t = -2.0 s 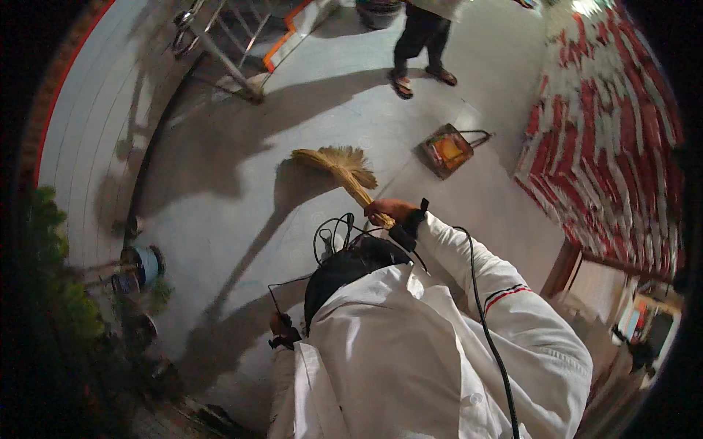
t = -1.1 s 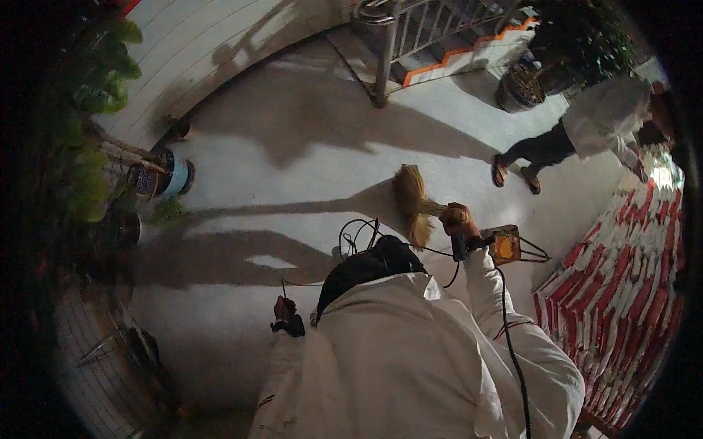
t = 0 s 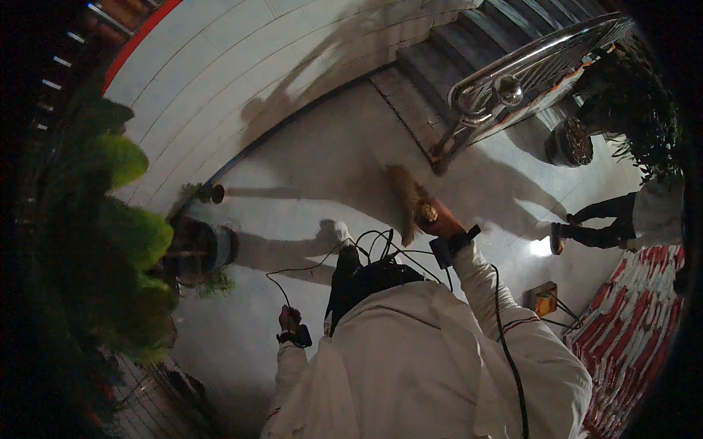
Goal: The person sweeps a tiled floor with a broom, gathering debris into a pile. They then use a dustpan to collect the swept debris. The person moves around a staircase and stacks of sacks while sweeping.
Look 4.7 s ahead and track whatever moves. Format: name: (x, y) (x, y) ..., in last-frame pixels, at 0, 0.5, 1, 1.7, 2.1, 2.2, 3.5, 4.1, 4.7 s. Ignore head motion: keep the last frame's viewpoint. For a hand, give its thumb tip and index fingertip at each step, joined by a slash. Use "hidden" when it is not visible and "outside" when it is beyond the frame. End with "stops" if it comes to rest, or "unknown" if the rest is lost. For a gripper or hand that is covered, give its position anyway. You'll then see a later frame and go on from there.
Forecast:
straw broom: (412, 202) (371, 118) (359, 77) (376, 126) (375, 234) (368, 257) (363, 285) (367, 288) (364, 297)
left hand: (284, 305)/(291, 312) (261, 225)/(261, 233) (234, 178)/(234, 184) (263, 125)/(264, 133) (261, 129)/(260, 134) (264, 135)/(264, 138) (289, 195)/(295, 194) (300, 193)/(307, 191) (311, 137)/(315, 133)
right hand: (418, 219)/(419, 206) (379, 152)/(382, 155) (355, 101)/(356, 104) (367, 168)/(362, 168) (331, 259)/(335, 261) (319, 277)/(331, 280) (332, 322)/(333, 317) (337, 319)/(336, 316) (350, 322)/(354, 317)

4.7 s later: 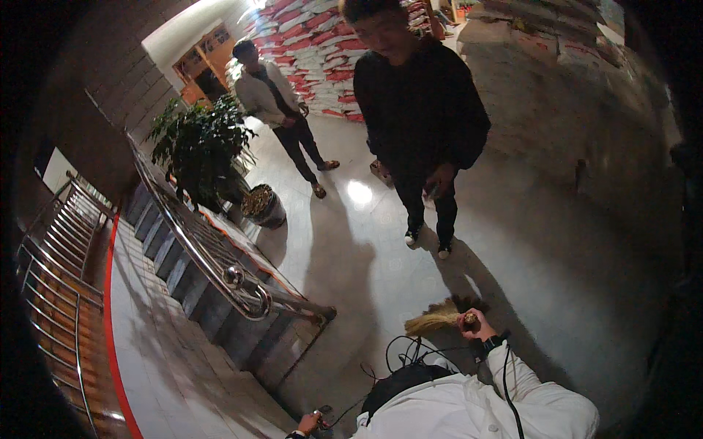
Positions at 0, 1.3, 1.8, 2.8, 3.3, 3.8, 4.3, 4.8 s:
straw broom: (444, 320) (508, 304) (521, 310) (535, 237) (537, 208) (537, 195) (524, 163) (401, 168)
left hand: (326, 419)/(323, 418) (359, 276)/(361, 278) (383, 380)/(382, 378) (433, 280)/(431, 283) (427, 255)/(427, 259) (427, 220)/(425, 223) (413, 177)/(417, 180) (444, 196)/(447, 199)
right hand: (472, 317)/(467, 317) (550, 323)/(547, 325) (556, 294)/(554, 288) (535, 224)/(531, 227) (537, 207)/(534, 208) (533, 192)/(530, 193) (522, 162)/(523, 163) (479, 125)/(479, 131)

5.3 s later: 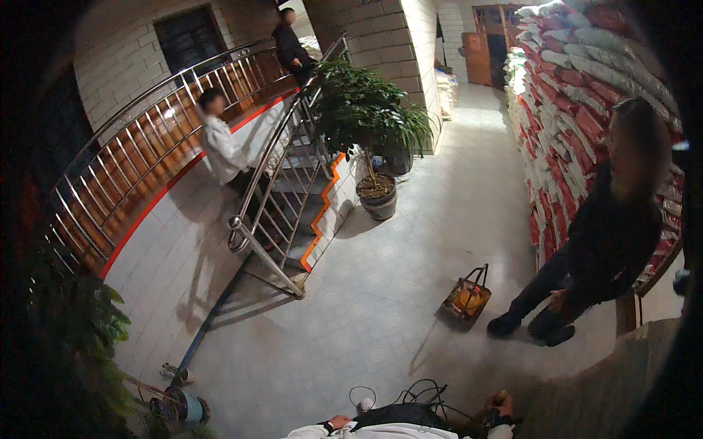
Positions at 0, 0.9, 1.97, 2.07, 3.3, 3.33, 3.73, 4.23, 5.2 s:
straw broom: (454, 364) (482, 431) (481, 400) (483, 395) (485, 389) (486, 389) (489, 406) (479, 424) (460, 426)
left hand: (352, 422)/(352, 422) (334, 429)/(337, 426) (339, 438)/(339, 432) (342, 438)/(341, 432) (342, 425)/(344, 422) (341, 425)/(345, 422) (344, 424)/(347, 420) (342, 420)/(345, 415) (330, 413)/(335, 411)
right hand: (506, 393)/(499, 394) (496, 419)/(489, 421) (486, 393)/(485, 388) (492, 386)/(488, 385) (495, 377)/(490, 382) (495, 378)/(490, 383) (498, 394)/(495, 397) (495, 415)/(492, 416) (464, 420)/(473, 416)

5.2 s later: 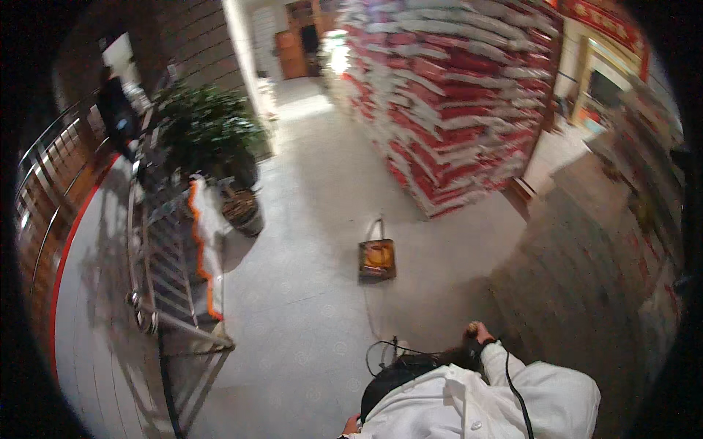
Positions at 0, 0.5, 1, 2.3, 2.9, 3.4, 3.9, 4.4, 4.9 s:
straw broom: (468, 338) (470, 340) (472, 329) (461, 229) (455, 247) (454, 257) (455, 253) (445, 262) (431, 264)
left hand: (365, 416)/(365, 412) (358, 399)/(358, 396) (356, 359)/(354, 358) (390, 278)/(388, 279) (405, 305)/(401, 303) (409, 346)/(406, 347) (405, 356)/(399, 354) (389, 356)/(385, 355) (354, 355)/(352, 355)
right hand: (467, 331)/(470, 324) (475, 332)/(476, 326) (471, 322)/(475, 315) (474, 245)/(472, 242) (477, 243)/(474, 247) (471, 236)/(465, 240) (463, 236)/(460, 235) (456, 250)/(453, 248) (443, 251)/(439, 256)

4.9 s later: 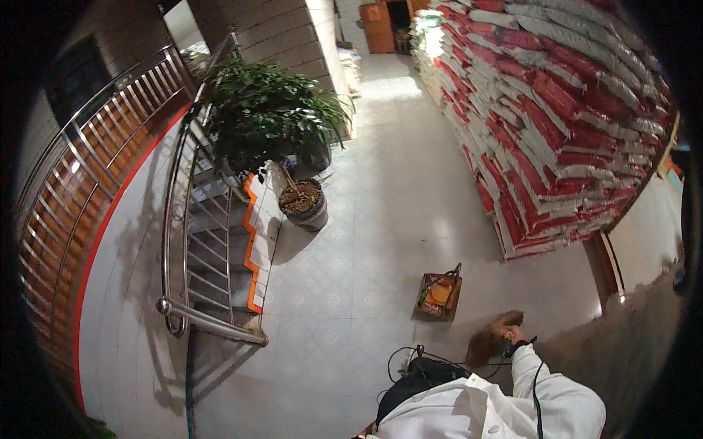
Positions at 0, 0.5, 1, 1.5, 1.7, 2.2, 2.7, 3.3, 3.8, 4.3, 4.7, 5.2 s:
straw broom: (492, 335) (490, 315) (456, 328) (385, 298) (378, 268) (386, 180) (406, 139) (433, 123) (433, 118) (435, 107) (432, 93) (426, 82)
left hand: (378, 412)/(378, 408) (327, 383)/(326, 373) (302, 318)/(306, 313) (288, 289)/(294, 290) (285, 275)/(289, 278) (303, 228)/(306, 229) (343, 208)/(345, 208) (367, 157)/(369, 159) (378, 133)/(379, 135) (366, 101)/(368, 104) (359, 89)/(361, 89) (361, 87)/(363, 88)
right hand: (510, 326)/(504, 328) (473, 324)/(472, 322) (443, 335)/(441, 337) (388, 293)/(390, 294) (381, 265)/(386, 262) (396, 182)/(395, 184) (421, 142)/(420, 144) (446, 125)/(443, 127) (450, 114)/(447, 116) (436, 105)/(438, 106) (428, 93)/(429, 96) (427, 80)/(426, 82)

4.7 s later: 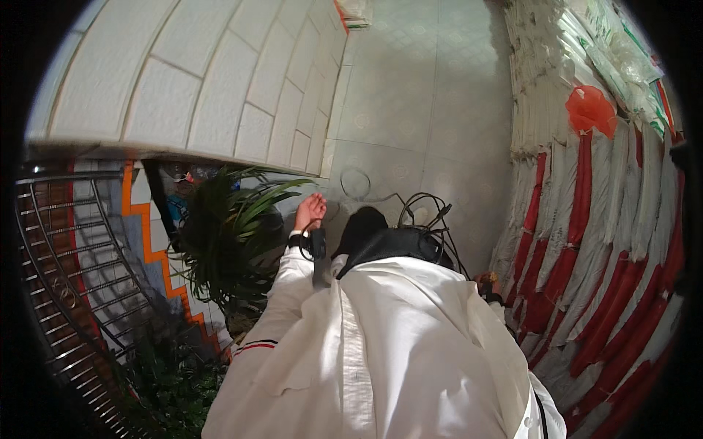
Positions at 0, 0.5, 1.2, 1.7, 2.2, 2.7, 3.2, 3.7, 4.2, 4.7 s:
straw broom: (487, 285) (511, 204) (477, 13) outside outside (503, 22) outside (489, 42) (475, 71) (434, 10)
left hand: (311, 193)/(318, 192) (332, 128)/(338, 130) (340, 43)/(345, 47) outside outside outside outside outside (535, 35)/(532, 38) (550, 98)/(545, 97)
right hand: (482, 276)/(479, 278) (517, 194)/(513, 196) (485, 19)/(486, 21) outside outside (483, 15)/(481, 15) outside (454, 38)/(455, 40) (442, 38)/(445, 38) outside

